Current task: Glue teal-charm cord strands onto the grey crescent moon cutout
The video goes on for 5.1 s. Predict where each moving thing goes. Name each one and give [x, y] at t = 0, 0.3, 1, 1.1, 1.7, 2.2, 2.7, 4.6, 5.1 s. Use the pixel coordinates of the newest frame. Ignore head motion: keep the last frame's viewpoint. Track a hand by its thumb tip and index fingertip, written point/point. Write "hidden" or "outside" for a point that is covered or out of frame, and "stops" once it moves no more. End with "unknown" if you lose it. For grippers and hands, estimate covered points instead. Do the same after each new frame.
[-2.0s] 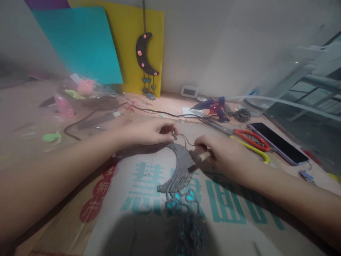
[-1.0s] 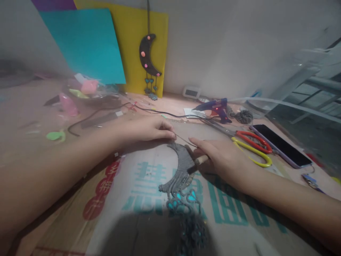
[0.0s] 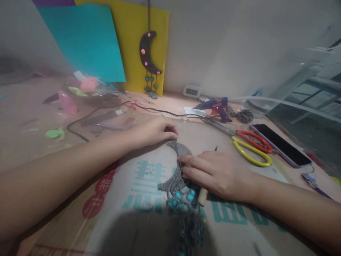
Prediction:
wooden-handled craft tool: [207, 181] [206, 182] [206, 181] [206, 181] [211, 169] [215, 158] [208, 168] [203, 147] [203, 147]
blue hot glue gun: [217, 106] [217, 106] [217, 106] [217, 106] hidden hidden hidden [237, 100] [228, 114]
grey cord strand: [177, 150] [177, 150] [177, 151] [177, 151] [178, 161] [179, 162] [178, 162] [183, 139] [178, 136]
left hand: [177, 137]/[176, 139] [177, 138]/[176, 139] [179, 138]/[177, 140] [178, 140]/[176, 141] [176, 142]/[175, 143] [175, 142]/[175, 144] [175, 142]/[175, 144] [175, 138]/[172, 138] [172, 138]/[165, 139]

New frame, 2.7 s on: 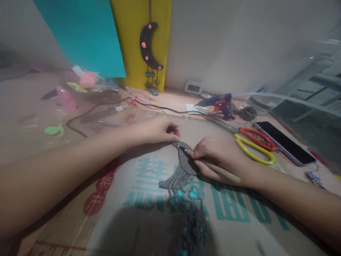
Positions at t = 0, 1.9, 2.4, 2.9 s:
wooden-handled craft tool: [211, 166] [206, 144] stops
blue hot glue gun: hidden [241, 96] [231, 111] [218, 132]
grey cord strand: [180, 159] [185, 137] [180, 133] [178, 128]
left hand: [176, 139]/[176, 141] [177, 135]/[173, 135] [173, 135]/[166, 136] [173, 131]/[168, 131]
right hand: [197, 163]/[194, 162] [229, 104]/[228, 108] unknown

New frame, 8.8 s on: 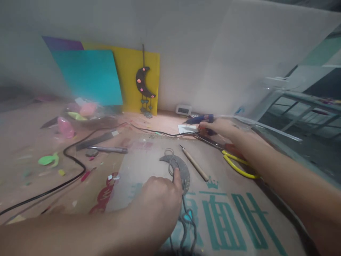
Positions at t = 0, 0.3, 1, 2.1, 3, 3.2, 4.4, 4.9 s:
grey crescent moon cutout with teal charms: [183, 172] [184, 173] [184, 174] [179, 180] [179, 179] [180, 180] [178, 185] [178, 185]
blue hot glue gun: [202, 122] [201, 122] [187, 116] [191, 119] stops
grey cord strand: [170, 154] [170, 154] [170, 154] [170, 157] [172, 162] [171, 164] [167, 167] [165, 167]
left hand: [167, 198]/[177, 173] [165, 200]/[178, 174] [163, 197]/[178, 173] [166, 140]/[166, 142] [169, 150]/[167, 153] [169, 151]/[166, 154] [159, 158]/[156, 158] unknown
right hand: [200, 124]/[202, 128] [199, 124]/[200, 129] [185, 119]/[185, 122] [182, 170]/[181, 165] [186, 177]/[183, 182] [185, 175]/[183, 181] [183, 182]/[178, 189] [182, 182]/[176, 186]

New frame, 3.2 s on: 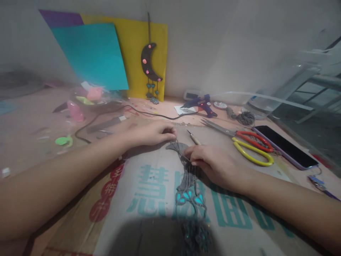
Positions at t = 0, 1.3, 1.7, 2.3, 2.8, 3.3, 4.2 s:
grey cord strand: [178, 149] [174, 152] [173, 151] [174, 152] [174, 153] [174, 153] [179, 158]
left hand: [176, 137]/[173, 140] [166, 143]/[164, 143] unknown
right hand: [193, 159]/[191, 165] [191, 166]/[186, 171] [190, 166]/[184, 169] [189, 166]/[185, 170] [188, 166]/[185, 169] [188, 166]/[185, 169] [195, 147]/[197, 138]

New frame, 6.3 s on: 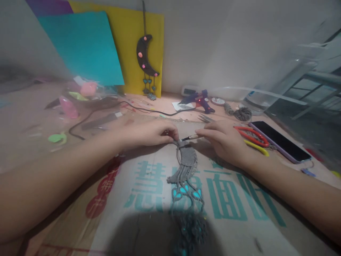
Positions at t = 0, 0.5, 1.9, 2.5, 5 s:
wooden-handled craft tool: [199, 136] [238, 117] hidden [217, 125] [203, 143]
right hand: [208, 135]/[195, 133] [221, 124]/[214, 123] [248, 139]/[227, 124] [201, 136]/[202, 132] [201, 143]/[190, 141]

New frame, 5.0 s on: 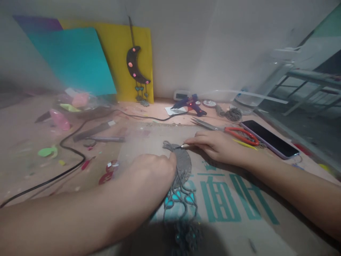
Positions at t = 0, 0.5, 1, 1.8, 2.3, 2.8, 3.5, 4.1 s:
grey cord strand: hidden hidden hidden [177, 153] [176, 151] [174, 152] [181, 164] [183, 164]
right hand: [193, 146]/[184, 144] [192, 147]/[183, 145] [193, 146]/[183, 144] [192, 146]/[183, 144] [196, 137]/[188, 140] [188, 154]/[184, 147] [194, 145]/[184, 141] [193, 147]/[184, 143]

